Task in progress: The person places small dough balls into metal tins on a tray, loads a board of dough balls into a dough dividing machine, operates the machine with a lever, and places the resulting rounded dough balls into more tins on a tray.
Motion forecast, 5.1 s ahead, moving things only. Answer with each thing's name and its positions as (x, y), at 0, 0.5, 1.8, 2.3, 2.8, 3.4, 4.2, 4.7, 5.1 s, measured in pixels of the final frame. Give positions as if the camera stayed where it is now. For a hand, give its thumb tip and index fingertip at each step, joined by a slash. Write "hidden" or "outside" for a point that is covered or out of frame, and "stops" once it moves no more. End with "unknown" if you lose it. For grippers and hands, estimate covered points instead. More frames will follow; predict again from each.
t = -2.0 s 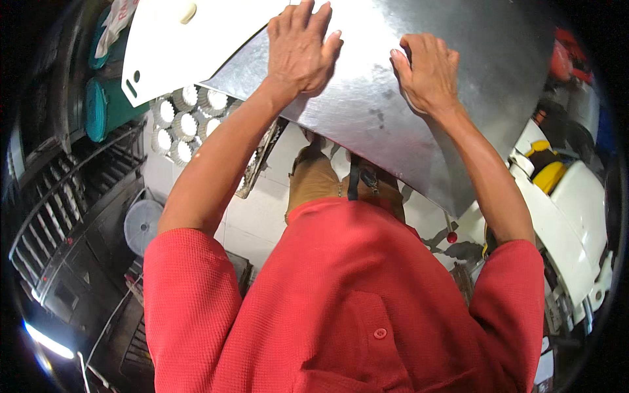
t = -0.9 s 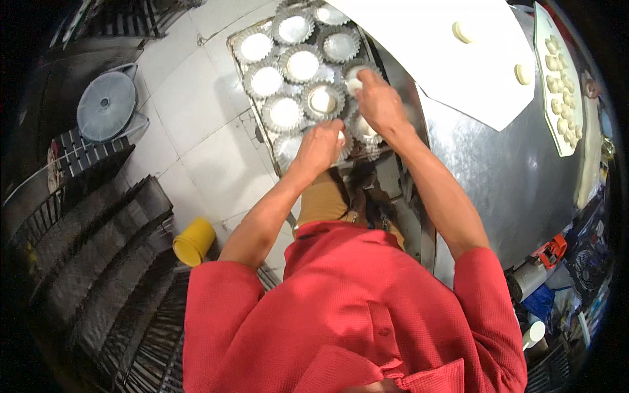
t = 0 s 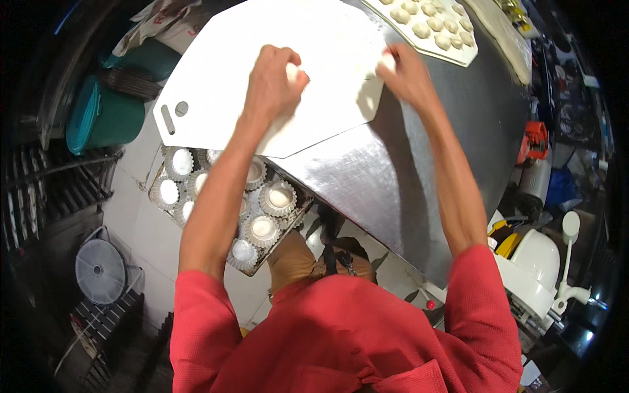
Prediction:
small round dough ball: (292, 72) hidden hidden hidden (385, 179) (372, 194) (351, 217) (207, 186) (206, 185)
small round dough ball: (386, 65) (428, 186) hidden hidden (436, 201) (429, 210) (415, 226) (210, 159) (218, 154)
left hand: (304, 77)/(298, 66) (419, 172)/(420, 167) (396, 165)/(401, 158) (399, 166)/(404, 156) (405, 188)/(403, 163) (422, 161)/(419, 136) (355, 237)/(343, 220) (197, 191)/(191, 181) (235, 186)/(229, 175)
right hand: (380, 67)/(387, 52) (428, 186)/(433, 181) (451, 184)/(452, 183) (440, 176)/(439, 174) (442, 198)/(444, 198) (436, 178)/(441, 168) (417, 236)/(417, 225) (202, 157)/(205, 154) (274, 198)/(267, 189)

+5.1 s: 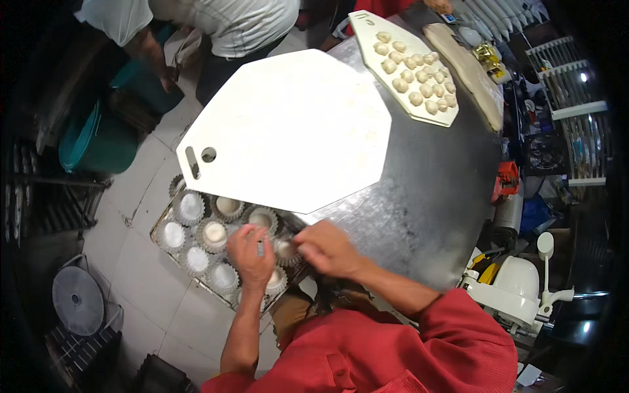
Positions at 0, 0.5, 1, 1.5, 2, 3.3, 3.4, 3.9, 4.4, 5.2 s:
left hand: (261, 236)/(258, 226) (347, 181)/(331, 155) (354, 182)/(343, 157) (355, 176)/(344, 150) (352, 182)/(340, 158) (347, 185)/(332, 161) (347, 185)/(332, 161) (347, 186)/(333, 162) (340, 188)/(323, 165) (348, 187)/(335, 162)
right hand: (305, 248)/(300, 240) (405, 200)/(414, 183) (414, 202)/(419, 186) (416, 202)/(421, 188) (412, 206)/(417, 193) (406, 209)/(413, 196) (406, 209)/(413, 196) (405, 209)/(412, 196) (400, 207)/(405, 194) (405, 208)/(412, 195)

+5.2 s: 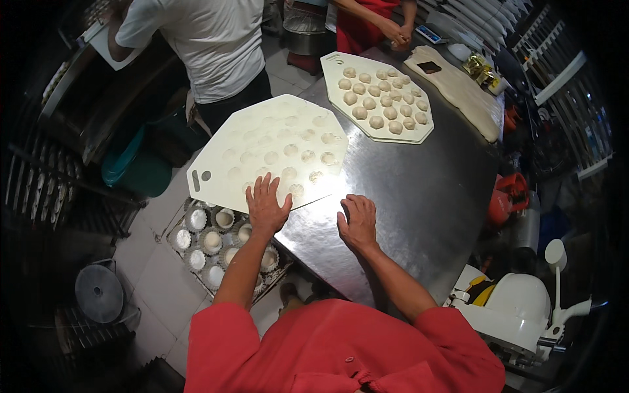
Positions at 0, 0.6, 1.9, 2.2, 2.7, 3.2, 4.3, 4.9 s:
white octagonal dimpled board: (272, 153) (272, 153) (272, 153) (272, 153) (272, 153) (274, 153) (376, 101) (376, 101)
white octagonal board of dough pieces: (380, 97) (380, 97) (380, 97) (380, 97) (380, 97) (380, 97) (380, 97) (387, 211)
right hand: (342, 215)/(346, 202) (342, 214)/(345, 202) (340, 214)/(345, 202) (340, 214)/(345, 202) (340, 214)/(344, 202) (337, 231)/(340, 217) (387, 260)/(395, 243) (412, 262)/(410, 257)

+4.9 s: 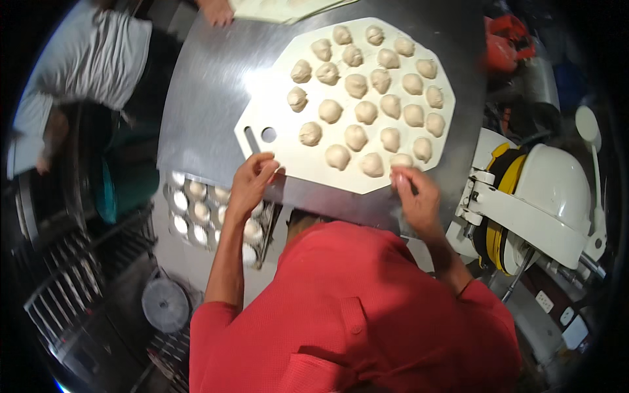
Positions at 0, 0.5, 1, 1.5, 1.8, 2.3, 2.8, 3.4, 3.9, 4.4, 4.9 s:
left hand: (279, 162)/(279, 163) (274, 203)/(272, 193) (275, 216)/(272, 205) (278, 214)/(275, 204) (255, 200)/(252, 193) (293, 88)/(285, 81) (305, 85)/(299, 66) (230, 122)/(218, 111) (234, 123)/(224, 114) (231, 126)/(222, 118) (231, 128)/(222, 119)
right hand: (397, 178)/(393, 171) (305, 168)/(297, 149) (315, 172)/(313, 158) (308, 165)/(307, 142) (334, 140)/(336, 121) (365, 120)/(365, 106) (368, 103)/(367, 90) outside (346, 59)/(345, 44) (348, 50)/(349, 46) (376, 27)/(375, 20)

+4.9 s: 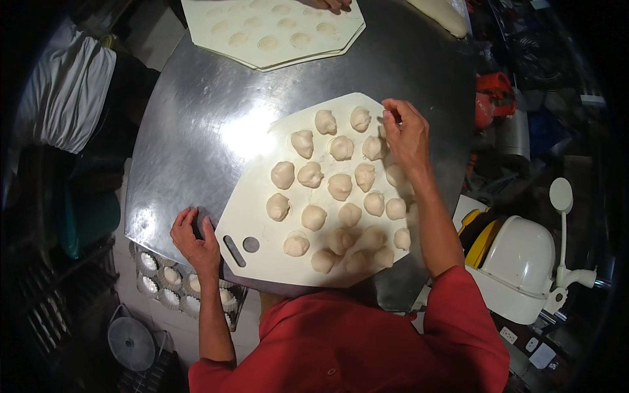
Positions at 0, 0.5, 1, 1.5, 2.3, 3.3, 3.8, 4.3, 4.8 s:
white octagonal board of dough pieces: (334, 191) (334, 191) (334, 191) (334, 191) (342, 197) (330, 234) (331, 234) (336, 239) (346, 257)
left hand: (206, 221)/(195, 210) (206, 216)/(195, 206) (204, 217)/(194, 207) (208, 221)/(197, 212) (243, 257)/(236, 257) (261, 327)/(263, 324) (263, 326)/(265, 324) (260, 316)/(265, 315) (296, 336)/(310, 334)
right hand: (383, 116)/(383, 106) (373, 112)/(373, 103) (367, 112)/(366, 103) (408, 137)/(418, 113) (442, 256)/(439, 248) (402, 201)/(411, 187) (410, 205)/(414, 183) (421, 279)/(418, 266) (363, 340)/(360, 334)

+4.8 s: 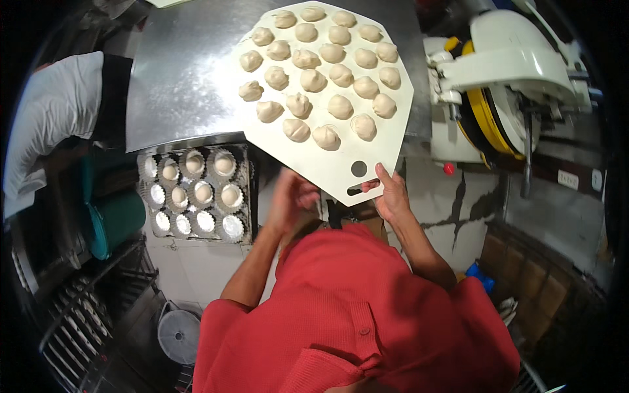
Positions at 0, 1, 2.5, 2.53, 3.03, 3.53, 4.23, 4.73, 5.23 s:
white octagonal board of dough pieces: (322, 90) (468, 201) (477, 139) (481, 145) (485, 155) stops
long curved chrome lever: hidden hidden hidden hidden (566, 61) (569, 71) hidden hidden (563, 217)
short metal lever with grey grip: (528, 152) (528, 152) (528, 152) (528, 152) (528, 152) (528, 152) (528, 152) (528, 152) (523, 165)
left hand: (284, 168)/(305, 170) (434, 184)/(443, 180) (467, 115)/(461, 119) (468, 116)/(463, 120) (506, 127)/(502, 121) (535, 78)/(541, 64) (581, 178)/(585, 170) (579, 254)/(584, 253) (530, 212)/(535, 204)
right hand: (378, 166)/(373, 165) (490, 253)/(484, 252) (499, 171)/(497, 168) (499, 173)/(497, 171) (597, 170)/(595, 162) (580, 90)/(581, 82) (540, 269)/(542, 263) (528, 295)/(529, 293) (526, 298)/(527, 297)

